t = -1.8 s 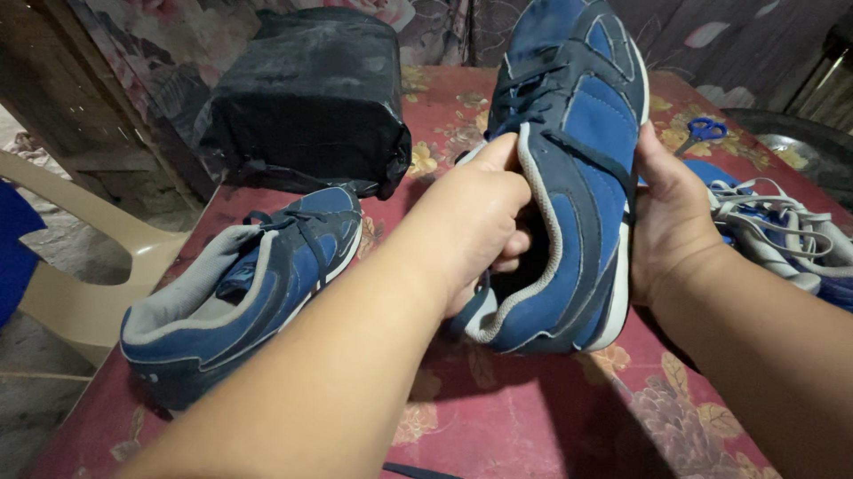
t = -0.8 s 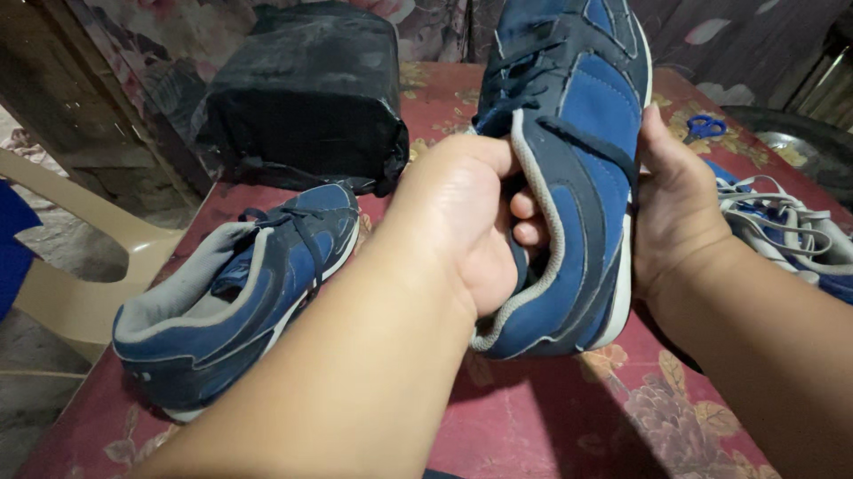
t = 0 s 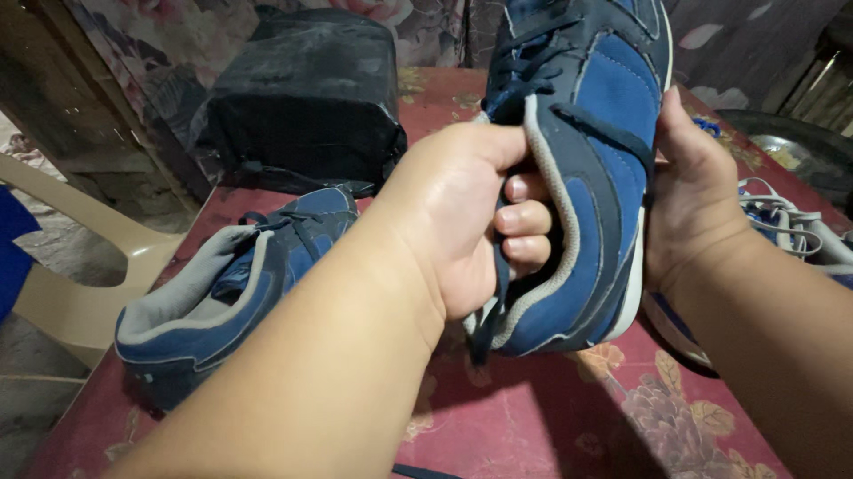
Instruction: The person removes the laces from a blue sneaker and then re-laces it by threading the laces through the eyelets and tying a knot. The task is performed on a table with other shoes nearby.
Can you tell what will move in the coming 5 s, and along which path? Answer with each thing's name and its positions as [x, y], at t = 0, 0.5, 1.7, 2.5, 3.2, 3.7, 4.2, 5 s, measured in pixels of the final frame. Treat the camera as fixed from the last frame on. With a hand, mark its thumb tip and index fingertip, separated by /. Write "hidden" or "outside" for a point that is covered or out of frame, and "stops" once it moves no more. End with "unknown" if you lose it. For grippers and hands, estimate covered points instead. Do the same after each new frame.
navy blue sneaker: [584, 173] [573, 172] [574, 185] [573, 183] [574, 197] [587, 188] [585, 178] [595, 184]
dark navy shoelace: [544, 100] [532, 108] [530, 131] [529, 129] [535, 136] [557, 119] [548, 118] [566, 134]
left hand: [540, 135]/[533, 155] [520, 167]/[546, 156] [536, 170]/[534, 184] [528, 165]/[529, 179] [546, 179]/[540, 197] [524, 161]/[547, 167] [545, 168]/[538, 186] [545, 139]/[535, 128]
right hand: [678, 78]/[597, 98] [660, 96]/[594, 118] [659, 109]/[588, 128] [660, 113]/[590, 131] [659, 130]/[588, 163] [679, 108]/[599, 121] [679, 113]/[609, 125] [674, 123]/[599, 133]

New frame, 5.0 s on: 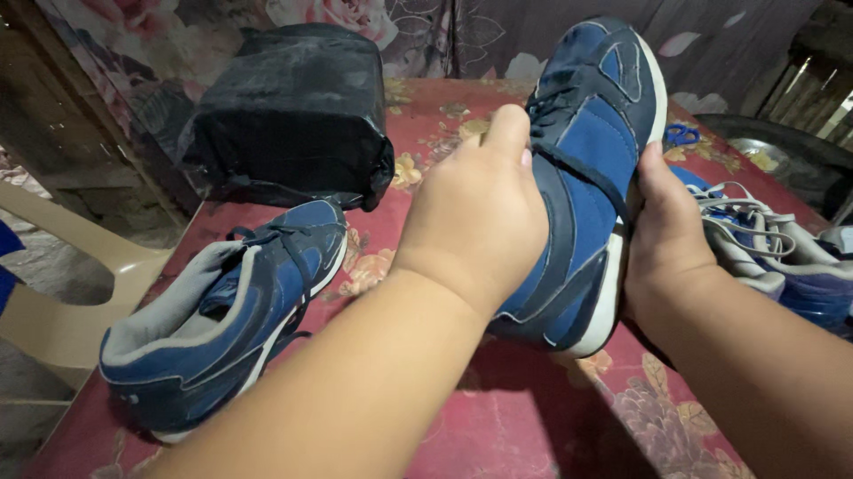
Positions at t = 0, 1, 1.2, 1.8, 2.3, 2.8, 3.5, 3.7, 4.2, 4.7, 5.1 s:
navy blue sneaker: [580, 193] [591, 187] [603, 190] [698, 137] [665, 141] [652, 144] [639, 150] [641, 150] [674, 166] [559, 151] [503, 144]
dark navy shoelace: [549, 146] [557, 153] [574, 156] [643, 103] [608, 124] [595, 121] [584, 123] [588, 136] [669, 118] [588, 174] [566, 152]
left hand: [528, 151]/[518, 141] [528, 147]/[526, 118] outside/[529, 30] [434, 355]/[424, 347] [590, 188]/[574, 186] [592, 183]/[555, 209] [569, 181]/[538, 189] [593, 191]/[574, 203] [715, 167]/[666, 113] [485, 143]/[475, 100] [428, 133]/[424, 102]
right hand: [653, 135]/[583, 144] [660, 142]/[602, 139] [675, 166]/[611, 166] [828, 91]/[738, 75] [751, 126]/[683, 112] [742, 123]/[680, 120] [727, 118]/[661, 104] [718, 131]/[646, 113] [775, 120]/[657, 107] [691, 139]/[626, 192] [753, 152]/[713, 182]

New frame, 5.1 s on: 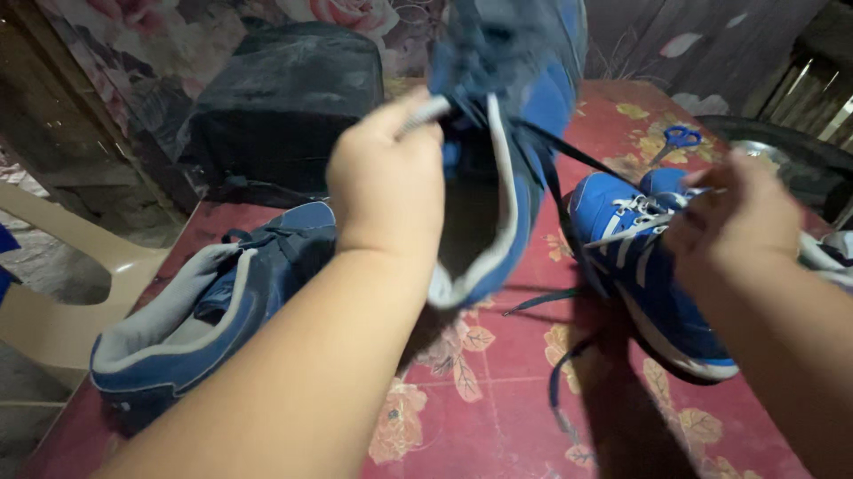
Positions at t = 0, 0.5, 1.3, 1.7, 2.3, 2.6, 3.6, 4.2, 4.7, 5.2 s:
navy blue sneaker: [504, 146] [482, 316] [470, 324] [470, 324] [470, 324] [470, 324] [474, 339] [475, 342] stops
dark navy shoelace: [566, 153] [563, 205] [532, 196] [505, 157] [547, 283] [557, 299] [486, 260] [491, 273] [476, 271] [475, 268]
left hand: [427, 135]/[424, 103] [465, 203]/[472, 227] [411, 130]/[391, 159] [345, 111]/[322, 137] [480, 175]/[482, 170] [466, 193]/[462, 186] [454, 258]/[456, 262] [450, 253]/[454, 258] [456, 257]/[455, 263] [461, 270]/[449, 278]
right hand: [756, 154]/[715, 185] outside/[759, 10] [447, 109]/[448, 138] [505, 132]/[502, 152] [473, 154]/[504, 188] [517, 178]/[526, 192] [482, 267]/[488, 264] [493, 278]/[494, 278] [472, 282]/[477, 286] [475, 282]/[476, 272]

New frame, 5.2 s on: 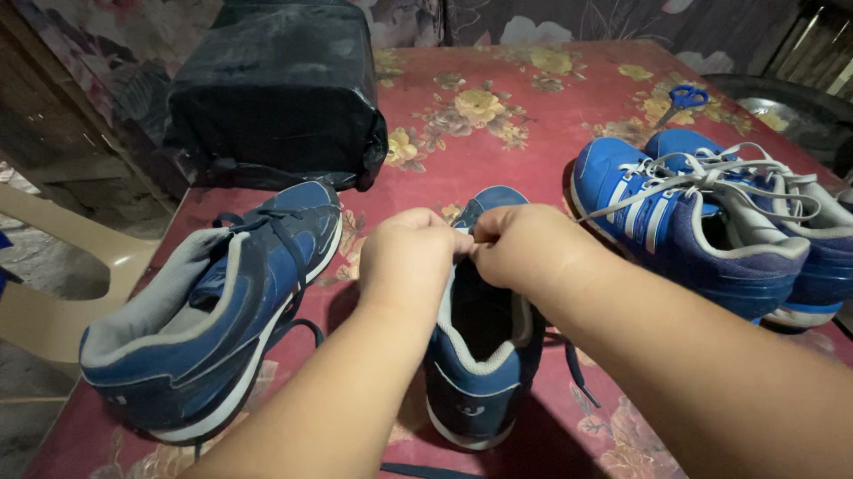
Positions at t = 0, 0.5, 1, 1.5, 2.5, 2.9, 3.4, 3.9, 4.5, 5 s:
navy blue sneaker: [482, 322] [480, 321] [480, 320] [475, 320] [490, 302] [482, 300] [497, 306] stops
dark navy shoelace: [477, 242] [475, 239] [475, 239] [475, 233] [505, 203] [474, 224] [481, 231] stops
left hand: [463, 245]/[450, 254] [467, 241]/[451, 251] [462, 241]/[452, 248] [456, 236]/[445, 236] [443, 196]/[455, 206] [452, 224]/[450, 224] [466, 227]/[462, 237] [463, 229]/[455, 239] [457, 219]/[452, 233] [461, 227]/[455, 240]
right hand: [477, 257]/[478, 246] [469, 252]/[483, 255] [470, 252]/[484, 257] [477, 241]/[483, 240] [524, 173]/[526, 193] [481, 223]/[487, 236] [480, 242]/[489, 238] [480, 241]/[484, 241] [476, 239]/[489, 251] [481, 243]/[487, 248]

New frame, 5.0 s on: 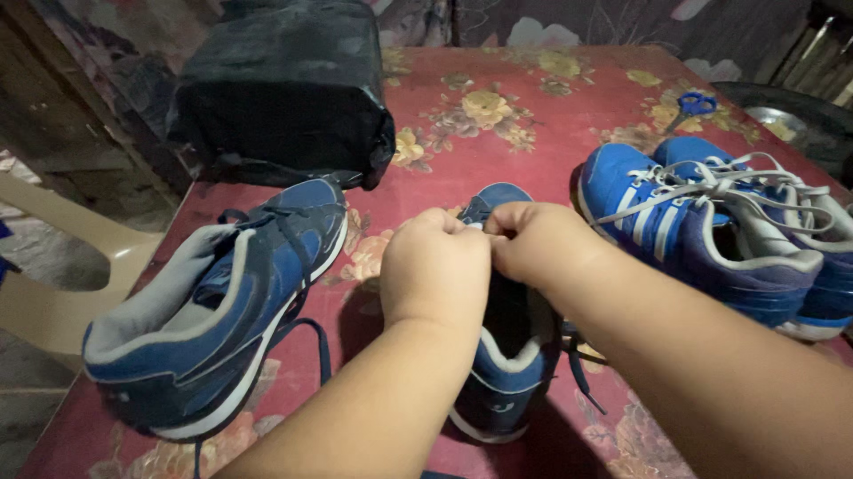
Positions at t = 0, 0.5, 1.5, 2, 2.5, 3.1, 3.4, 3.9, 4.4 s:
navy blue sneaker: [504, 317] [512, 317] [521, 321] [522, 327] [524, 326] [530, 325] [534, 333] [533, 336] [514, 334]
dark navy shoelace: [490, 233] [493, 227] [506, 237] [502, 238] [504, 234] [512, 229] [512, 237] [508, 239] [490, 248]
left hand: [470, 229]/[463, 243] [475, 230]/[473, 242] [485, 233]/[484, 252] [491, 235]/[479, 243] [483, 230]/[477, 238] [491, 237]/[472, 243] [487, 233]/[482, 248] [492, 241]/[479, 245] [479, 250]/[477, 259]
right hand: [488, 246]/[494, 251] [514, 253]/[498, 237] [508, 252]/[511, 250] [508, 253]/[506, 246] [506, 265]/[509, 254] [502, 231]/[506, 239] [495, 249]/[497, 252] [493, 258]/[498, 265] [479, 261]/[486, 267]

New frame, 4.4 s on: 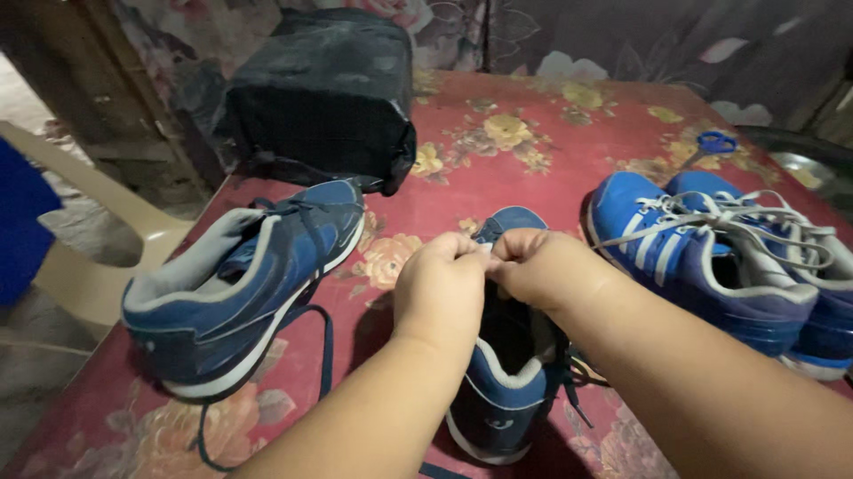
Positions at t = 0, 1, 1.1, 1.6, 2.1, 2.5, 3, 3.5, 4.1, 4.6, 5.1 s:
navy blue sneaker: [507, 339] [522, 346] [521, 345] [527, 348] [515, 344] [516, 343] [517, 338] [539, 266] [528, 231] [509, 314] [583, 205]
dark navy shoelace: [493, 258] [537, 257] [537, 258] [529, 266] [521, 256] [522, 255] [524, 258] [561, 209] [601, 217] [562, 274] [690, 202]
left hand: [480, 256]/[478, 265] [513, 257]/[500, 247] [513, 258]/[501, 246] [503, 260]/[499, 258] [504, 248]/[487, 257] [500, 252]/[490, 258] [503, 248]/[497, 265] [539, 210]/[505, 190] [590, 192]/[533, 152] [544, 233]/[508, 214] [606, 93]/[539, 24]
right hand: [482, 270]/[488, 275] [525, 290]/[525, 273] [533, 281]/[534, 274] [520, 277]/[527, 276] [507, 278]/[509, 277] [506, 264]/[508, 268] [519, 263]/[520, 273] [570, 211]/[554, 206] [597, 211]/[569, 202] [566, 256]/[549, 240] [651, 121]/[649, 148]

